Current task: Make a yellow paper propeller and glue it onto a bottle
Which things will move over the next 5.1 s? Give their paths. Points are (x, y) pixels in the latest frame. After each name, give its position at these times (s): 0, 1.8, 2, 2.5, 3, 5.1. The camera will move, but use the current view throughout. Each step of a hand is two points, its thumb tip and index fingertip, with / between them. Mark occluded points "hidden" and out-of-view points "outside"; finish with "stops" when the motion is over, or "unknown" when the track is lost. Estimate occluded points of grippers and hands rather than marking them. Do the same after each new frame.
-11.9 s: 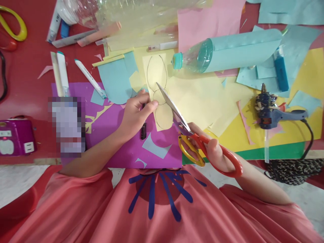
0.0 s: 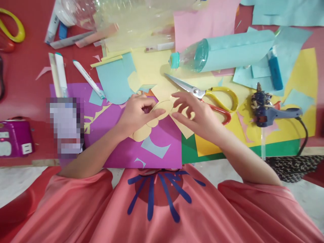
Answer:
yellow paper propeller cutout: (152, 120) (161, 82) (152, 92) (141, 97) (137, 97) (134, 102)
scissors with red and yellow handles: (198, 93) (198, 93) (198, 93) (198, 93) (196, 94) (185, 124)
left hand: (168, 109)/(146, 116) (156, 95)/(148, 107) (170, 97)/(158, 111) (167, 101)/(158, 116) (167, 101)/(159, 114) (164, 96)/(163, 117)
right hand: (174, 112)/(170, 100) (175, 104)/(170, 105) (171, 110)/(166, 112) (179, 111)/(175, 108) (208, 109)/(198, 90) (197, 135)/(179, 135)

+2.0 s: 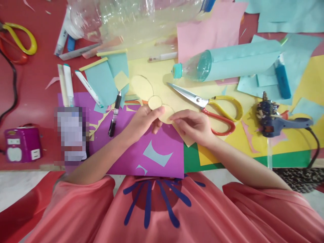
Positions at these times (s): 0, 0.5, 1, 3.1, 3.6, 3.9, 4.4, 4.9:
yellow paper propeller cutout: (155, 103) (145, 107) (140, 107) (137, 113) (137, 114) (137, 109) (139, 103) (140, 102)
scissors with red and yellow handles: (200, 103) (200, 103) (199, 101) (187, 136) (190, 136) (190, 137) stops
left hand: (173, 108)/(161, 120) (170, 112)/(161, 126) (170, 112)/(162, 123) (167, 107)/(166, 127) (166, 107)/(167, 127) (164, 106)/(164, 126) (160, 106)/(161, 124) (162, 107)/(161, 124)
right hand: (173, 120)/(168, 122) (182, 122)/(178, 118) (212, 117)/(202, 98) (200, 150)/(182, 145) unknown

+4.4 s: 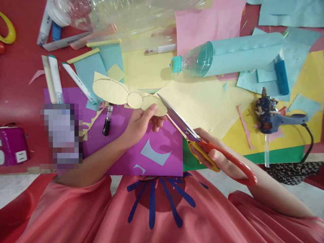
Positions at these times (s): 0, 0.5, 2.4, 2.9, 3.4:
yellow paper propeller cutout: (135, 100) (136, 99) (145, 97) (150, 101) (150, 101)
left hand: (158, 103)/(159, 122) (160, 104)/(159, 122) (156, 106)/(156, 126) (162, 112)/(157, 129) (161, 113)/(158, 129)
right hand: (211, 154)/(185, 144) (223, 159)/(190, 151) unknown

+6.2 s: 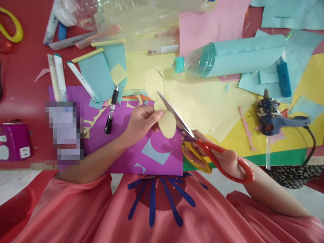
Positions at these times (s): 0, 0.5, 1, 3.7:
yellow paper propeller cutout: (161, 107) (158, 108) (160, 107) (167, 117)
right hand: (232, 154)/(188, 152) (222, 151)/(181, 146) (225, 154)/(193, 154) unknown

